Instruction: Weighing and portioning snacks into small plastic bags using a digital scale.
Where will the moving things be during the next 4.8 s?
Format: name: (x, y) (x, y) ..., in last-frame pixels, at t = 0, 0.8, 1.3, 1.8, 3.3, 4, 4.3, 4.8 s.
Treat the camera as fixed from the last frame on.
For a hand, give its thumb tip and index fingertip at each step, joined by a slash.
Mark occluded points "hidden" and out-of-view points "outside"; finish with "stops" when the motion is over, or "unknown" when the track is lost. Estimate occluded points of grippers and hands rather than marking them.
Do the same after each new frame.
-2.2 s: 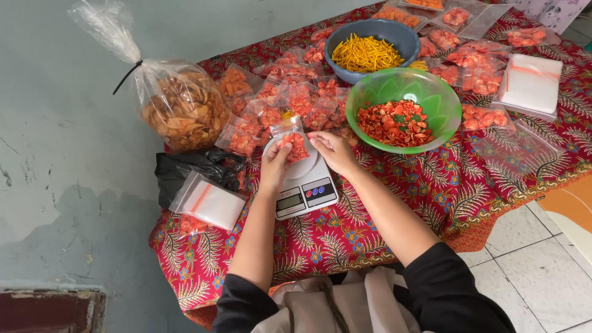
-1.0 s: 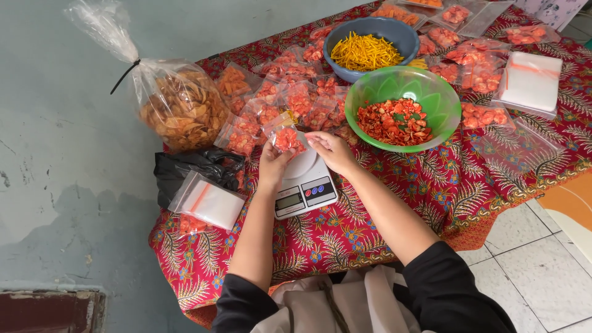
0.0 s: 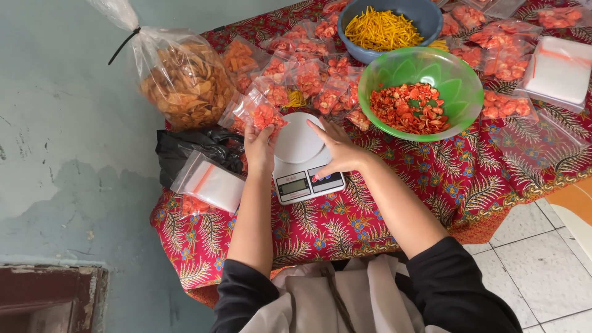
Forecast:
small zip bag of red snacks: (265, 115) (263, 115) (262, 115) (262, 115) (265, 116) (266, 116) (267, 114) (295, 133)
left hand: (271, 128)/(259, 117) (272, 128)/(260, 117) (270, 128)/(256, 116) (268, 128)/(256, 116) (270, 129)/(261, 118) (270, 128)/(262, 117) (274, 128)/(268, 117) (288, 143)/(288, 119)
right hand: (319, 181)/(308, 121) (318, 183)/(308, 122) (318, 182)/(308, 123) (319, 183)/(308, 124) (336, 109)/(338, 101) (337, 111)/(336, 105) stops

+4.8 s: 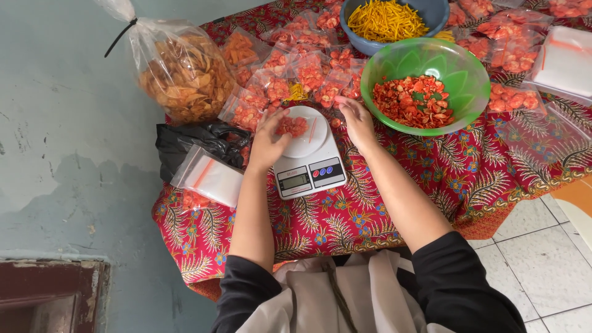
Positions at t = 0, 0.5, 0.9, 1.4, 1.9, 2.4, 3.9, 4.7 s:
small zip bag of red snacks: (295, 127) (299, 127) (299, 127) (299, 127) (299, 127) (299, 127) (314, 132) (315, 138)
left hand: (288, 137)/(289, 112) (286, 130)/(287, 124) (285, 119)/(281, 108) (284, 117)/(277, 105) (283, 117)/(276, 105) (284, 119)/(276, 107) (298, 122)/(298, 121) (298, 121)/(301, 119)
right hand: (340, 104)/(335, 98) (339, 104)/(334, 100) (337, 104)/(333, 101) (336, 105)/(332, 102) (320, 158)/(325, 92) (319, 175)/(313, 106) (326, 116)/(325, 111) (325, 119)/(324, 116)

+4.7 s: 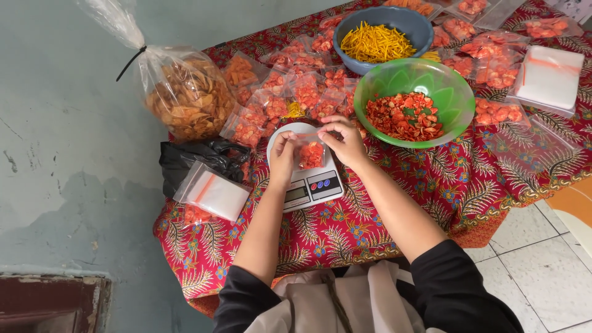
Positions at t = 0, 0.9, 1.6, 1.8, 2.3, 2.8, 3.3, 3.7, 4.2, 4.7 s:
small zip bag of red snacks: (311, 153) (316, 158) (317, 161) (306, 145) (305, 133) (264, 130) (276, 127) (330, 135) (344, 133) (360, 130)
green bowl of red snacks: (413, 103) (413, 103) (413, 103) (413, 103) (413, 103) (421, 106) (444, 104) stops
left hand: (294, 137)/(297, 135) (310, 145)/(311, 143) (312, 145)/(313, 142) (296, 135)/(300, 134) (306, 139)/(304, 133) (256, 132)/(258, 132) (280, 134)/(274, 129) (315, 146)/(310, 133) (218, 153)/(201, 150) (203, 164)/(202, 162)
right hand: (320, 135)/(319, 132) (316, 143)/(315, 137) (317, 147)/(315, 142) (310, 157)/(314, 137) (315, 141)/(316, 130) (359, 105)/(355, 102) (376, 106)/(373, 100) (323, 133)/(328, 130) (342, 121)/(362, 90) (324, 133)/(332, 109)

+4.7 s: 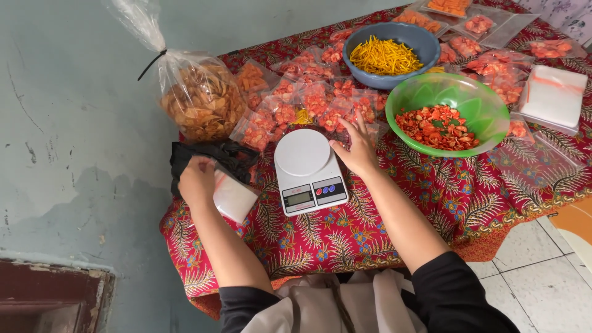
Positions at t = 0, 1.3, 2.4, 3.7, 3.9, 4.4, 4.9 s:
small pack of empty zip bags: (228, 193) (302, 143) (301, 144) (300, 159) (300, 159) stops
left hand: (210, 166)/(209, 164) (311, 171)/(308, 159) (298, 152)/(297, 150) (313, 178)/(297, 146) (314, 181)/(298, 140) (316, 178)/(303, 142) (317, 175)/(303, 141)
right hand: (331, 141)/(339, 119) (327, 145)/(325, 137) (318, 157)/(316, 153) (318, 163)/(312, 150) (321, 163)/(310, 147) (317, 156)/(312, 142) (316, 155)/(311, 140)

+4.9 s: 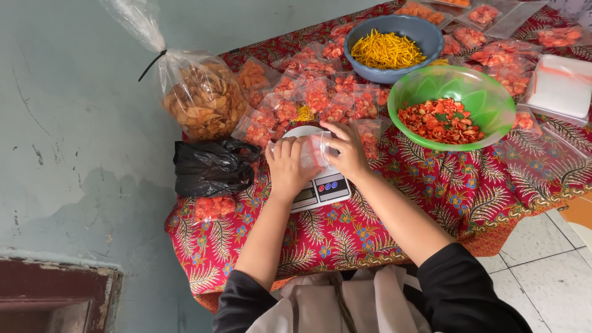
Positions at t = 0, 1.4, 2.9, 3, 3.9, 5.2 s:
small pack of empty zip bags: (302, 152) (301, 151) (228, 168) stops
single empty zip bag: hidden (320, 148) (352, 125) (353, 125) (310, 153) (310, 158)
left hand: (320, 172)/(305, 138) (323, 169)/(310, 136) (238, 157)/(202, 150) (241, 153)/(206, 141) (295, 148)/(303, 144) (311, 153)/(311, 153)
right hand: (319, 152)/(313, 138) (324, 143)/(323, 137) (369, 113)/(369, 111) (369, 112)/(368, 111) (323, 140)/(314, 127) (316, 156)/(314, 149)

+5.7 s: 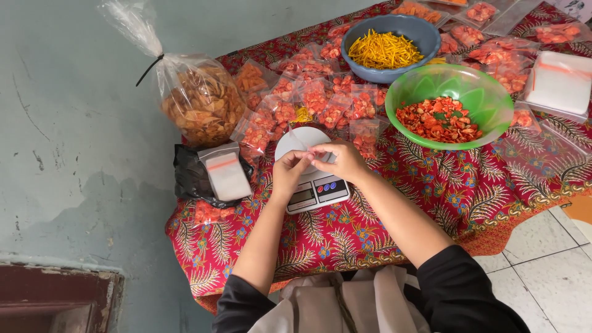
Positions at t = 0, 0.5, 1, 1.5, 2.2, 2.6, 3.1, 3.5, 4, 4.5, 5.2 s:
single empty zip bag: (307, 151) (310, 157) (311, 157) (312, 158) (315, 161) (315, 161) (316, 161) (316, 160) (311, 148) stops
left hand: (312, 157)/(311, 156) (311, 158)/(310, 157) (309, 157)/(311, 160) (310, 155)/(314, 163) (312, 156)/(316, 166) (310, 155)/(315, 167) (311, 154)/(316, 165) (310, 155)/(317, 163) (311, 160)/(311, 157) stops
right hand: (313, 163)/(311, 151) (313, 155)/(313, 153) (312, 159)/(315, 158) (313, 163)/(320, 165) (317, 161)/(319, 168) (317, 160)/(320, 167) (317, 159)/(323, 167) (317, 159)/(320, 167) (314, 159)/(317, 157) (313, 158)/(317, 161) (313, 163)/(315, 162)

